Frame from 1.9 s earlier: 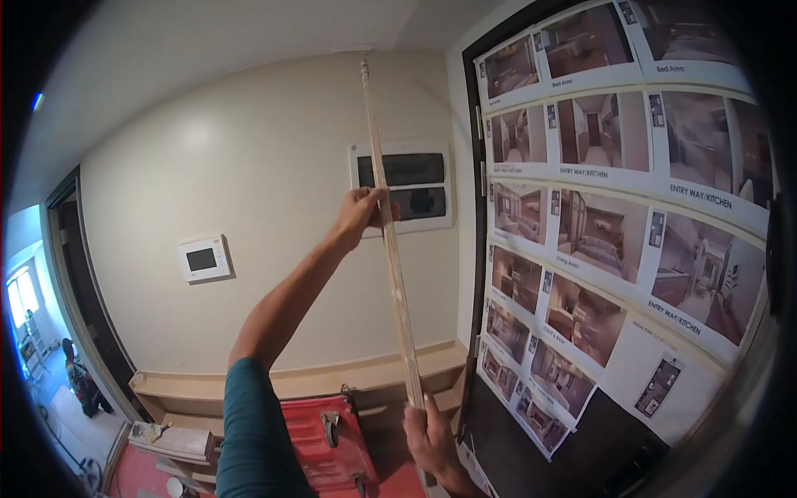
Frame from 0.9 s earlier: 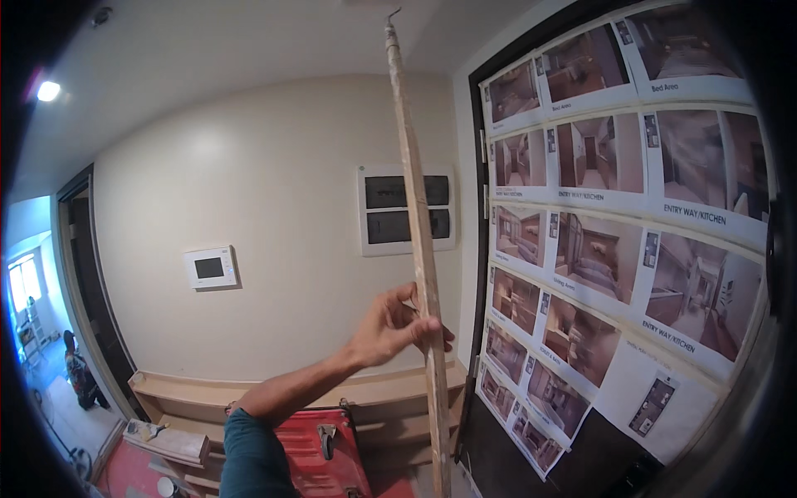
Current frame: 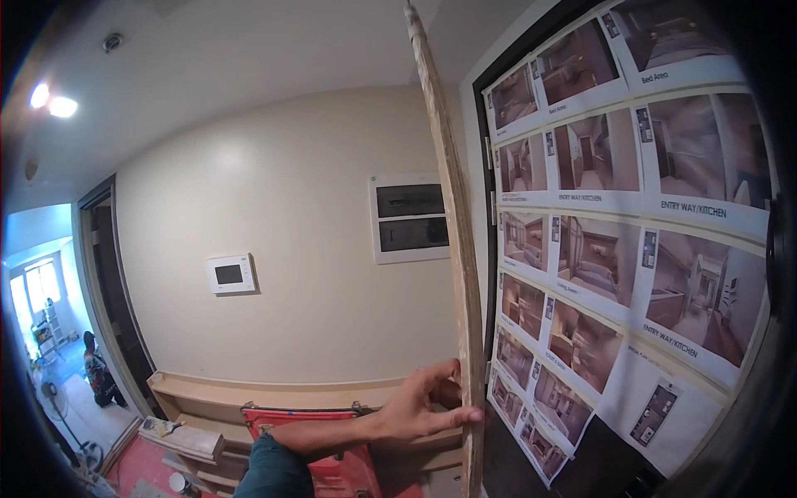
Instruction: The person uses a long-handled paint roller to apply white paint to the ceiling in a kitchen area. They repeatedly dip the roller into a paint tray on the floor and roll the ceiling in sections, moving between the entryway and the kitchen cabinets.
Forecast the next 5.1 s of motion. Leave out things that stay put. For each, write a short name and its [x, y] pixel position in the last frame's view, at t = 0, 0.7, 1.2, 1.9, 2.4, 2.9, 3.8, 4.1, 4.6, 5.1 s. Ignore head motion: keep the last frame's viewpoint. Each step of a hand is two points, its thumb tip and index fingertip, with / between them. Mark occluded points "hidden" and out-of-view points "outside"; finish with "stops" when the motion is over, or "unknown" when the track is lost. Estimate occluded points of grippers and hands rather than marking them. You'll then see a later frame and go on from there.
long-handled paint roller: [470, 311] [545, 293] [493, 269] [467, 242] [494, 257] [554, 289] [548, 290] [507, 268] [490, 240] [488, 246]
left hand: [479, 411]/[480, 385] [574, 342]/[559, 333] [498, 253]/[494, 263] [458, 203]/[460, 213] [497, 249]/[499, 259] [580, 328]/[574, 323] [574, 332]/[567, 329] [514, 269]/[514, 281] [481, 205]/[483, 219] [484, 211]/[483, 225]
right hand: outside outside [504, 495]/[497, 490] [499, 388]/[495, 404] [501, 482]/[500, 476] outside outside outside [507, 432]/[506, 416] [508, 426]/[508, 412]

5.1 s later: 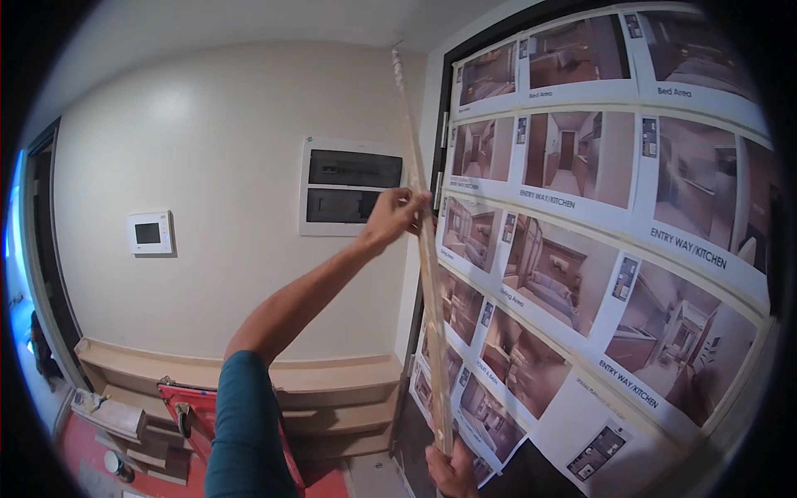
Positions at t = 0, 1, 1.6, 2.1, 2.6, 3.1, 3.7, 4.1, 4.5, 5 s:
long-handled paint roller: [426, 237] [546, 305] [532, 316] [442, 286] [454, 330] [449, 322] [267, 382] [133, 430] [134, 475] [172, 494]
left hand: [428, 193]/[424, 210] [565, 396]/[554, 371] [565, 396]/[551, 372] [463, 307]/[455, 307] [497, 449]/[486, 410] [481, 413]/[473, 385] outside/[291, 479] [158, 450]/[171, 453] [157, 479]/[166, 485] [196, 496]/[201, 496]
right hand: [430, 449]/[430, 430] outside outside outside outside outside outside outside outside outside/[261, 496]

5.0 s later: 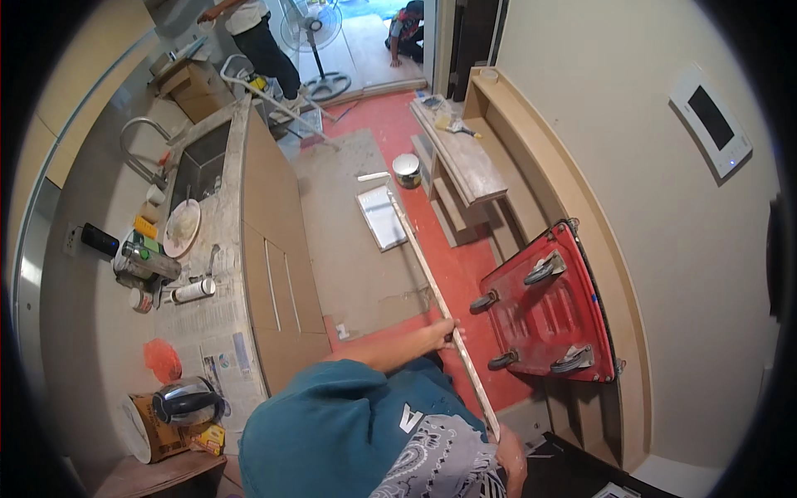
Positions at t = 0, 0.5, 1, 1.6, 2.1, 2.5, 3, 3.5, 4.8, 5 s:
long-handled paint roller: [442, 305] [437, 298] [430, 269] [428, 254] [438, 274] [427, 247] [440, 272] [429, 254] [445, 285] [436, 274]
left hand: [457, 321]/[459, 326] [456, 318]/[454, 325] [407, 292]/[408, 297] [342, 333]/[345, 338] [363, 329]/[367, 334] [360, 322]/[362, 328] [359, 330]/[363, 335] [362, 316]/[365, 321] [369, 321]/[373, 325] [374, 314]/[377, 317]
right hand: [490, 437]/[496, 428] [481, 400]/[485, 386] [475, 351]/[479, 336] [467, 325]/[472, 307] [490, 359]/[493, 340] [464, 317]/[468, 299] [490, 354]/[493, 336] [467, 323]/[470, 305] [496, 366]/[497, 348] [482, 351]/[484, 335]

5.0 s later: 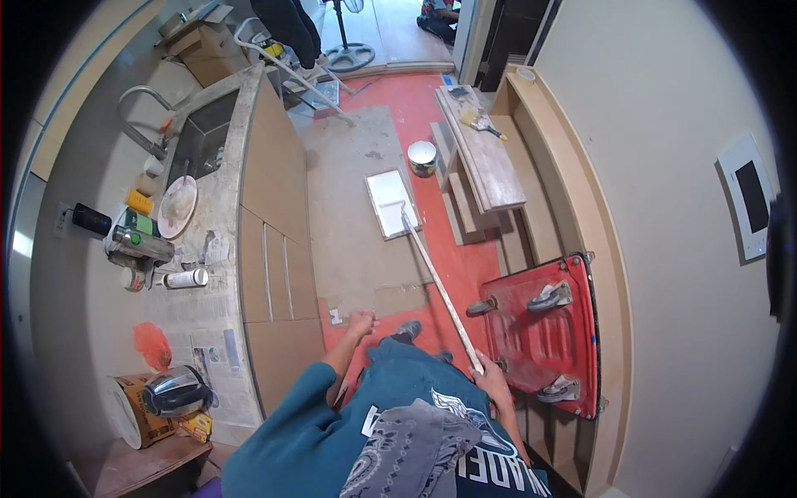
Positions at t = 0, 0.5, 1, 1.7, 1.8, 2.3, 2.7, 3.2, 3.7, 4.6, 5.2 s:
long-handled paint roller: [440, 286] [445, 290] [449, 307] [437, 289] [437, 288] [436, 306] [462, 456] [600, 325] outside hidden hidden
left hand: [371, 314]/[374, 317] [365, 315]/[368, 321] [403, 294]/[405, 298] [447, 295]/[447, 302] [442, 283]/[443, 291] [436, 266]/[434, 279] [462, 298]/[462, 308] [544, 470]/[543, 474] unknown
right hand: [474, 372]/[479, 355] [480, 379]/[484, 359] [476, 378]/[479, 359] [475, 390]/[477, 368] [485, 415]/[489, 390] [484, 469]/[488, 461] [463, 458]/[472, 455] [446, 456]/[450, 454] [438, 465]/[444, 465] outside outside

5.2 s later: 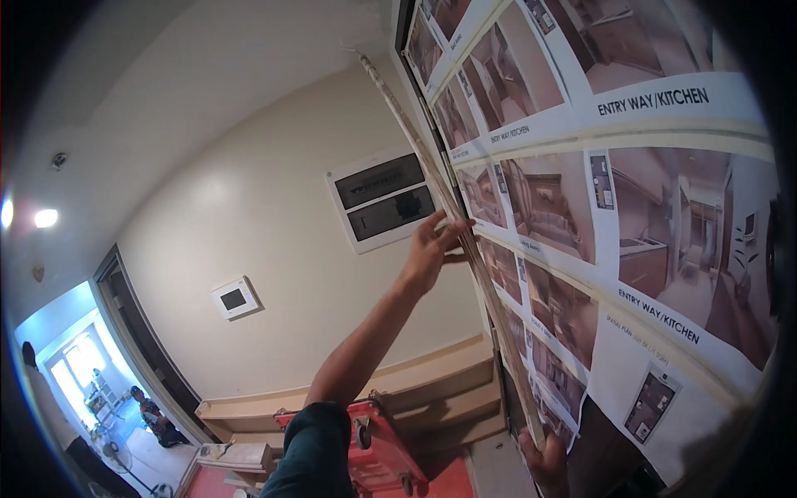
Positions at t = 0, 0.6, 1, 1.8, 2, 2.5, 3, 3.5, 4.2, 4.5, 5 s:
long-handled paint roller: [467, 239] [489, 249] [533, 268] [528, 266] [503, 255] [476, 233] [464, 217] [462, 219] [493, 222] [535, 240] [495, 220]
left hand: [459, 222]/[460, 214] [487, 242]/[477, 232] [550, 321]/[533, 288] [537, 306]/[525, 275] [505, 259]/[493, 240] [470, 206]/[465, 204] [455, 188]/[455, 188] [453, 192]/[455, 190] [484, 193]/[482, 190] [543, 264]/[533, 229] [482, 195]/[484, 185]
right hand: [524, 438]/[526, 429] [541, 454]/[549, 439] [555, 487]/[567, 474] [552, 491]/[565, 473] [548, 476]/[558, 460] [535, 423]/[546, 425] [530, 389]/[543, 394] [525, 389]/[537, 390] [557, 403]/[572, 396] [573, 469]/[589, 464] [569, 437]/[586, 432]

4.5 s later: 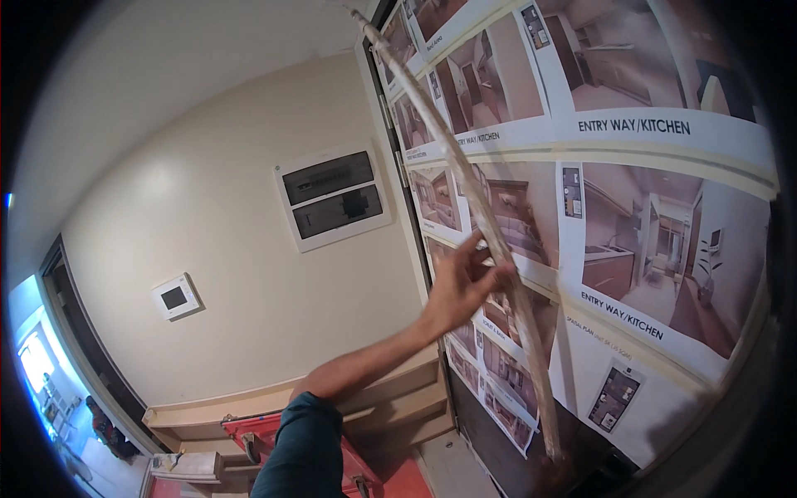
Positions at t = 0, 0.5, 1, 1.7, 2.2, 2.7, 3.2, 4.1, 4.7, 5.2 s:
long-handled paint roller: [496, 243] [460, 221] [508, 227] [520, 235] [632, 264] [570, 253] [591, 282] [461, 225] [421, 221] [391, 221]
left hand: [511, 267]/[499, 232] [449, 196]/[449, 186] [523, 239]/[501, 212] [534, 251]/[508, 217] [665, 372]/[645, 311] [616, 321]/[587, 273] [629, 410]/[612, 344] [445, 185]/[434, 179] [405, 186]/[406, 187] [378, 176]/[379, 178]
right hand: [538, 463]/[553, 458] [536, 433]/[551, 427] [566, 480]/[575, 473] [577, 492]/[587, 483] outside outside outside [545, 440]/[557, 439] [495, 418]/[511, 406] [478, 399]/[493, 384]

